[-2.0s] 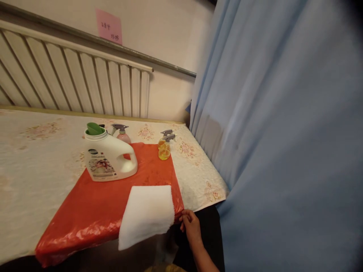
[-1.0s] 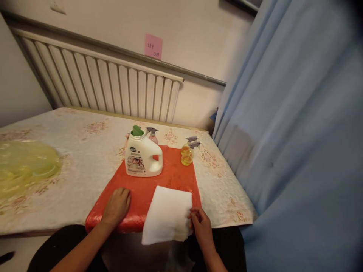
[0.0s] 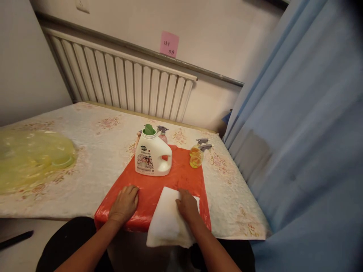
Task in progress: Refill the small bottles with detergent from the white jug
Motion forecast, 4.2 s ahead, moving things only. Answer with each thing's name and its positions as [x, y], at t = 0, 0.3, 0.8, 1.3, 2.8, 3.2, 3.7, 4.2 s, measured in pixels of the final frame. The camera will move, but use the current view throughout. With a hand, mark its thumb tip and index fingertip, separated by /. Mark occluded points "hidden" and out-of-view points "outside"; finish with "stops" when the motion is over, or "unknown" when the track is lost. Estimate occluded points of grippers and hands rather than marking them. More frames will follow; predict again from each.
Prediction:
white folded cloth: [172, 217] [172, 217] [178, 231] [188, 255] [186, 226] [183, 228] [179, 210] [182, 209]
right hand: [180, 200]/[178, 191] [181, 198]/[178, 195] [192, 229]/[188, 224] [205, 253]/[201, 247] [200, 227]/[194, 219] [201, 212]/[195, 208] [177, 212]/[177, 197] [170, 233]/[164, 214]

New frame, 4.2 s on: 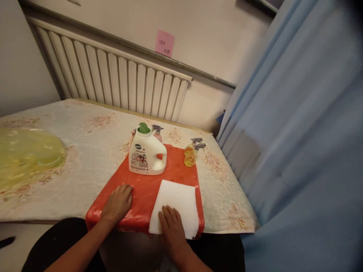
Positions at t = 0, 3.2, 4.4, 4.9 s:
white folded cloth: [176, 207] [182, 203] hidden [180, 200]
left hand: [130, 192]/[133, 189] [96, 205]/[95, 208] [126, 162]/[123, 162] [121, 162]/[118, 164]
right hand: [164, 231]/[158, 212] [190, 201]/[185, 198] unknown

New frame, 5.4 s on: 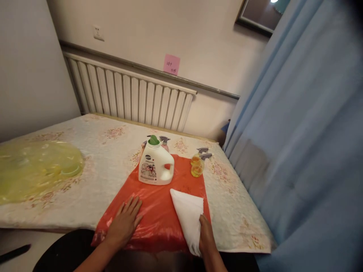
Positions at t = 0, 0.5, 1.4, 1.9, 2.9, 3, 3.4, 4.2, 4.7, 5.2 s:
white folded cloth: [187, 215] [184, 220] [181, 223] [181, 223] [181, 236] [181, 236] [181, 236] [183, 237] [182, 240] [201, 241]
left hand: [142, 214]/[144, 201] [131, 209]/[129, 201] [129, 202]/[130, 202] stops

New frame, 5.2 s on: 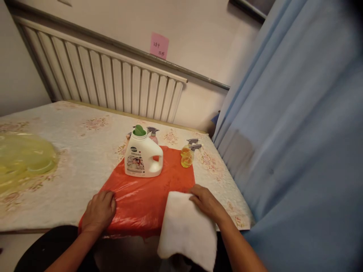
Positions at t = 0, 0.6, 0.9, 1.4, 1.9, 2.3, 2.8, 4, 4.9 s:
white folded cloth: [188, 227] [181, 211] [181, 211] [181, 212] [174, 228] [157, 236] [126, 213] [120, 203] [121, 203]
left hand: [113, 198]/[114, 195] [112, 198]/[114, 196] [113, 198]/[115, 197] [113, 211]/[116, 206] [148, 243]/[148, 211] [134, 251]/[145, 233] [99, 221]/[107, 212] [140, 225]/[141, 209] [133, 198]/[133, 196]
right hand: [191, 196]/[188, 198] [175, 200]/[175, 189] [185, 190]/[181, 184] [186, 193]/[182, 188] [183, 217]/[178, 217] [163, 218]/[159, 219] [130, 185]/[130, 180] [167, 220]/[168, 203] [182, 202]/[181, 197]

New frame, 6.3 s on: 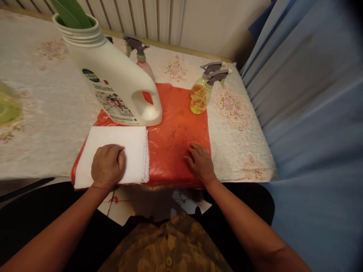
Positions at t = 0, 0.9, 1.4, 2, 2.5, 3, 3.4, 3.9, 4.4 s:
red plastic sheet: [153, 134] [153, 134] [153, 134] [153, 134] [153, 134] [153, 134] [149, 138] [148, 140] [139, 145]
right hand: [186, 156]/[186, 149] [186, 156]/[186, 150] [186, 156]/[186, 150] [185, 156]/[186, 149] [186, 155]/[185, 150] [216, 171]/[212, 169] [205, 182]/[203, 180] [204, 187]/[205, 187] [211, 190]/[213, 179]

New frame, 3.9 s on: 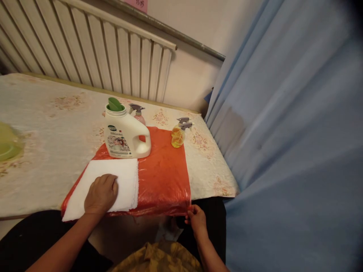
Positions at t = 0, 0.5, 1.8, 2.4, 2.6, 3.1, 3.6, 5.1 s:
white folded cloth: [106, 187] [106, 187] [110, 189] [122, 206] [142, 225] [154, 214] [160, 198] [164, 192]
left hand: [115, 182]/[117, 177] [116, 181]/[118, 178] [90, 179]/[87, 179] [96, 220]/[89, 226] [112, 235]/[104, 246] [140, 198]/[139, 194] [146, 184]/[146, 182] [148, 184]/[149, 173]
right hand: [186, 209]/[188, 209] [192, 210]/[194, 200] [180, 215]/[178, 211] [164, 225]/[163, 203] [158, 230]/[158, 216] [175, 213]/[173, 211] [181, 196]/[179, 195] [184, 189]/[184, 182]

